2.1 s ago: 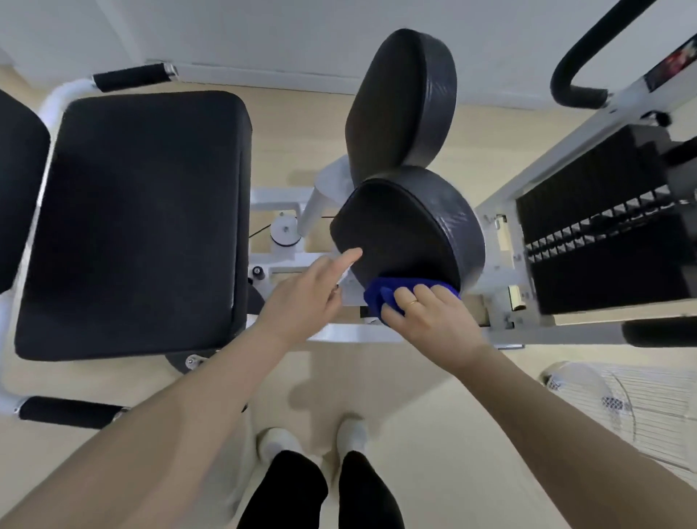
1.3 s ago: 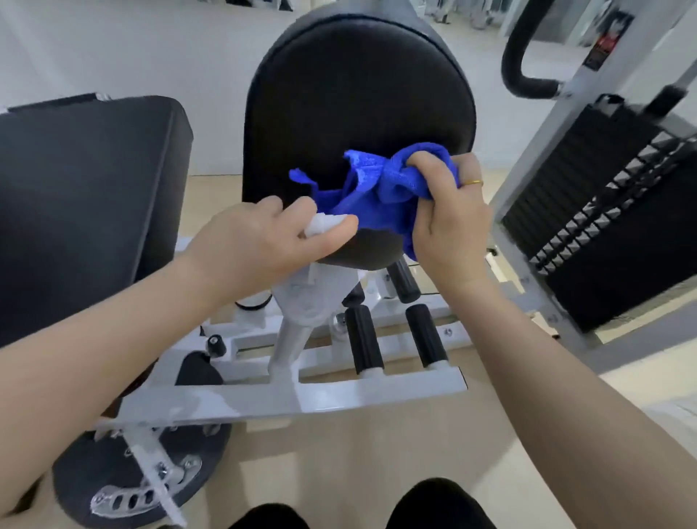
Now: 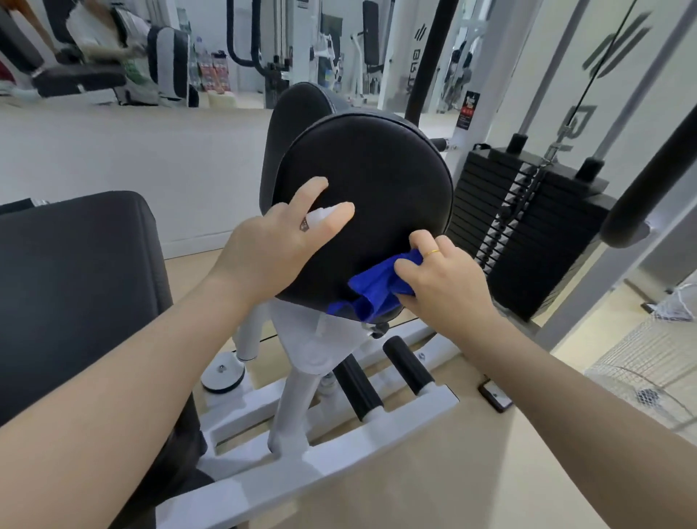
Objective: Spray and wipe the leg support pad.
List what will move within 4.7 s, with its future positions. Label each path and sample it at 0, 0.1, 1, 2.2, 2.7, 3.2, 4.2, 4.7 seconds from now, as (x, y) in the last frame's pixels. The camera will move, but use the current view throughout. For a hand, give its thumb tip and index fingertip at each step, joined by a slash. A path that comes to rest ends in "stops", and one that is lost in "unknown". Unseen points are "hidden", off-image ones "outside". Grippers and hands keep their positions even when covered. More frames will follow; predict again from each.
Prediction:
blue cleaning cloth: (379, 286) (393, 294) (381, 286) (322, 253) (321, 224) (345, 227) (300, 253) (308, 248)
small clear spray bottle: (316, 221) (319, 224) (277, 196) (236, 263) stops
black oval leg support pad: (363, 213) (366, 214) (360, 210) (353, 206) (352, 205) stops
left hand: (289, 236)/(338, 202) (294, 234)/(343, 205) (285, 214)/(283, 153) (276, 207)/(279, 211) (275, 205)/(273, 215) (276, 201)/(276, 205) (273, 206)/(281, 209) (276, 204)/(277, 214)
right hand: (403, 294)/(413, 280) (416, 303)/(420, 294) (400, 276)/(403, 254) (345, 220)/(329, 216) (346, 175)/(339, 168) (366, 196)/(359, 186) (317, 225)/(304, 226) (323, 202)/(314, 204)

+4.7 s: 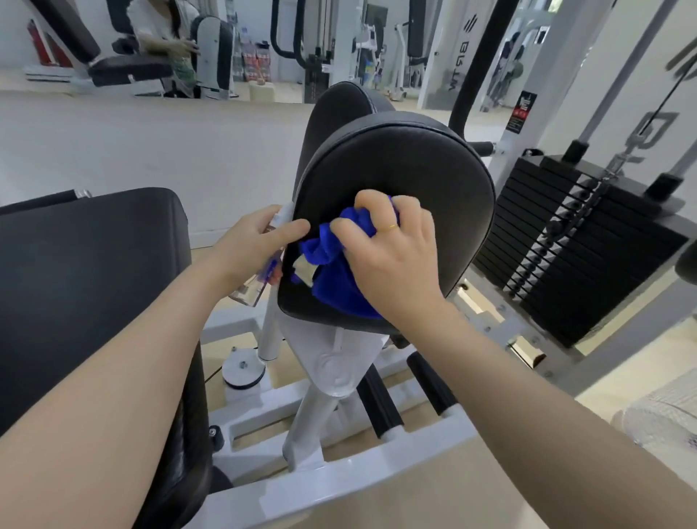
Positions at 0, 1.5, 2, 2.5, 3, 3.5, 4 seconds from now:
blue cleaning cloth: (338, 267) (319, 279) (330, 275) (432, 212) (432, 246) (393, 300) (339, 295)
left hand: (307, 216)/(307, 226) (290, 205)/(303, 232) (304, 213)/(305, 227) (311, 229)/(284, 216) (305, 230)/(271, 212) (301, 226)/(273, 211) (288, 199)/(299, 236)
right hand: (357, 219)/(347, 221) (315, 276)/(299, 280) (344, 260)/(337, 258) (472, 175)/(463, 160) (465, 219)/(467, 208) (411, 278)/(410, 270) (355, 258)/(340, 260)

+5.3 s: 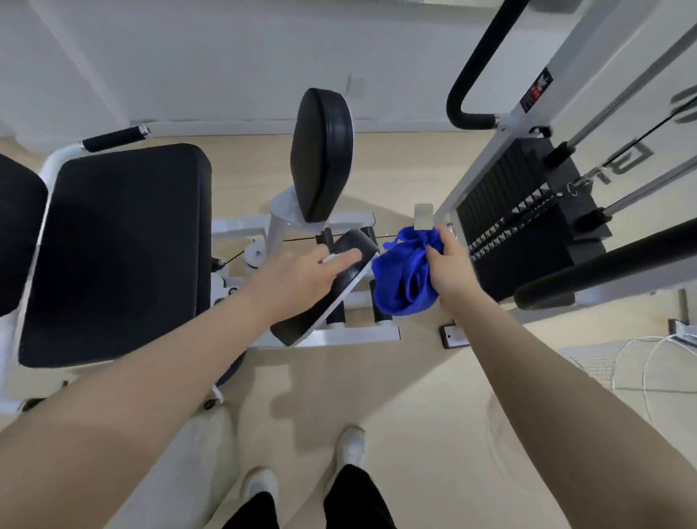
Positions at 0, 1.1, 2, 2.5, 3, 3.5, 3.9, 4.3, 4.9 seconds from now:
blue cleaning cloth: (404, 273) (322, 210) (352, 252) (351, 273) (344, 307) (305, 185) (368, 228) (379, 251) (372, 234)
small clear spray bottle: (330, 260) (297, 221) (349, 205) (292, 187) (306, 191) (274, 200) (269, 231) (304, 242) (309, 231)
black oval leg support pad: (327, 289) (328, 248) (323, 245) (318, 229) (336, 243) (320, 235) (332, 279) (318, 303) (338, 278)
left hand: (323, 271)/(350, 243) (301, 235)/(285, 187) (336, 228)/(346, 201) (313, 200)/(311, 182) (315, 198)/(328, 188) (288, 179)/(290, 184) (289, 215)/(288, 214) (341, 225)/(332, 231) (359, 208)/(345, 221)
right hand: (427, 250)/(414, 235) (322, 181)/(321, 167) (363, 230)/(372, 224) (368, 238)/(364, 246) (356, 281)/(354, 280) (309, 171)/(314, 169) (332, 207)/(330, 209) (355, 234)/(357, 235) (345, 213)/(344, 218)

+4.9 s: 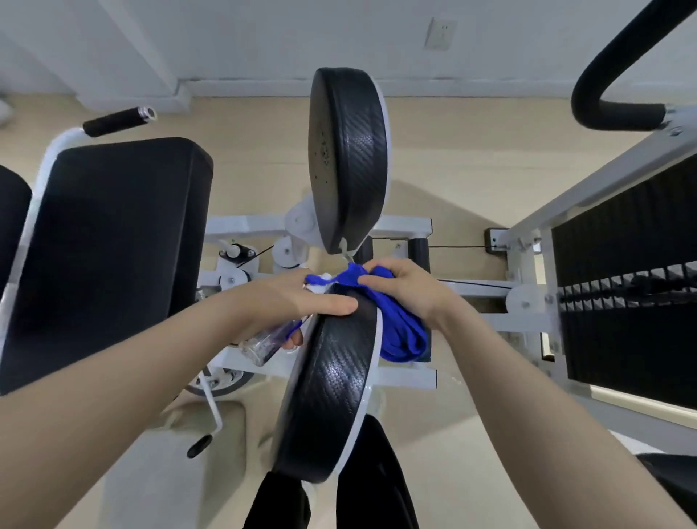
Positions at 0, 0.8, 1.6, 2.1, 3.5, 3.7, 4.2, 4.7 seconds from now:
blue cleaning cloth: (392, 319) (389, 344) (350, 160) (352, 150) (380, 158) (385, 123) (255, 151) (256, 144)
small clear spray bottle: (278, 333) (304, 343) (275, 214) (294, 166) (256, 99) (247, 77) (224, 85) (214, 99)
black oval leg support pad: (327, 384) (312, 410) (320, 317) stops
black oval leg support pad: (348, 160) (348, 160) (328, 166) (336, 168) (352, 145) (331, 128) (323, 122) (322, 117)
left hand: (363, 308)/(347, 304) (341, 310)/(342, 311) (283, 185)/(276, 163) (295, 169)/(294, 148) (271, 101)/(265, 62) (271, 83)/(273, 40) (255, 104)/(251, 82) (248, 107)/(241, 86)
right hand: (358, 278)/(355, 286) (354, 310)/(357, 313) (341, 100)/(338, 112) (347, 79)/(353, 91) (337, 187)/(334, 183) (337, 160)/(327, 158) (285, 126)/(306, 111) (258, 140)/(272, 130)

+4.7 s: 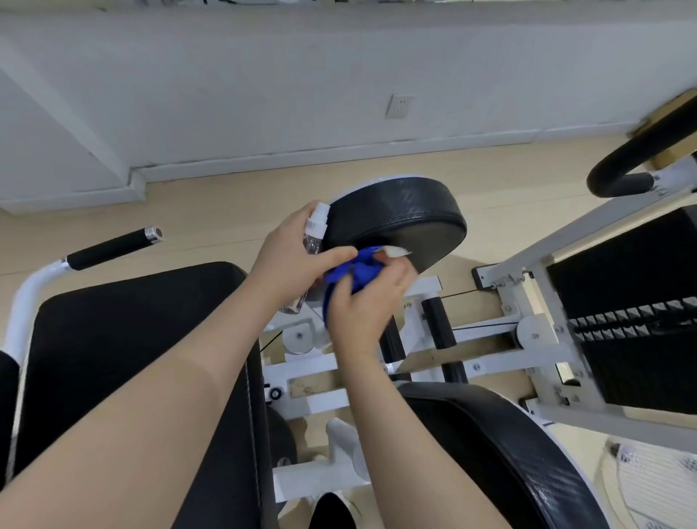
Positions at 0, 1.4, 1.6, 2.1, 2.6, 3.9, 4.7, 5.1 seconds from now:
blue cleaning cloth: (351, 275) (374, 276) (386, 278) (420, 260) (406, 263) (443, 246) (440, 240) (437, 257)
small clear spray bottle: (311, 242) (301, 249) (300, 248) (302, 246) (303, 244) (331, 304) (331, 292) (303, 235)
left hand: (354, 245)/(341, 225) (342, 249)/(327, 209) (341, 252)/(328, 218) (341, 247)/(331, 209) (339, 248)/(330, 206) (345, 303)/(324, 276) (340, 290)/(324, 273) (345, 212)/(332, 189)
right hand: (352, 270)/(368, 258) (409, 252)/(414, 247) (425, 252)/(424, 246) (456, 244)/(456, 245) (446, 242)/(453, 238) (444, 249)/(465, 194) (439, 249)/(458, 192) (449, 248)/(467, 226)

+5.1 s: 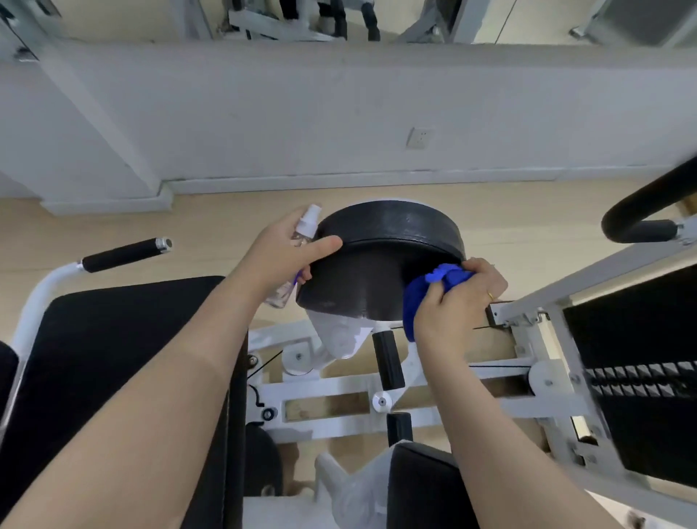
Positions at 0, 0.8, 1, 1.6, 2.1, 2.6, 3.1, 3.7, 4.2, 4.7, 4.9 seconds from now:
blue cleaning cloth: (429, 290) (335, 293) (336, 314) (323, 316) (310, 325) (337, 333) (431, 291) (444, 282) (442, 269) stops
small clear spray bottle: (294, 256) (291, 267) (292, 266) (290, 261) (291, 258) (293, 255) (289, 262) (309, 260) (299, 256) (289, 251) (279, 281)
black oval leg support pad: (379, 257) (379, 251) (384, 258) (385, 257) (385, 260) (389, 261) (373, 262) (375, 265) (393, 264) (370, 263) (371, 264)
left hand: (336, 238)/(328, 214) (329, 265)/(315, 249) (334, 262)/(319, 246) (332, 260)/(318, 243) (332, 255)/(319, 235) (331, 253)/(325, 234) (326, 261)/(321, 240) (329, 255)/(321, 206) (372, 242)/(374, 208) (304, 246)/(291, 234) (286, 278)/(276, 270)
right hand: (442, 283)/(463, 262) (362, 277)/(375, 271) (365, 303)/(372, 298) (339, 308)/(334, 304) (314, 309)/(305, 306) (358, 317)/(354, 319) (456, 280)/(466, 262) (464, 265)/(451, 224) (458, 259)/(442, 224) (455, 254)/(439, 222) (458, 259)/(445, 228)

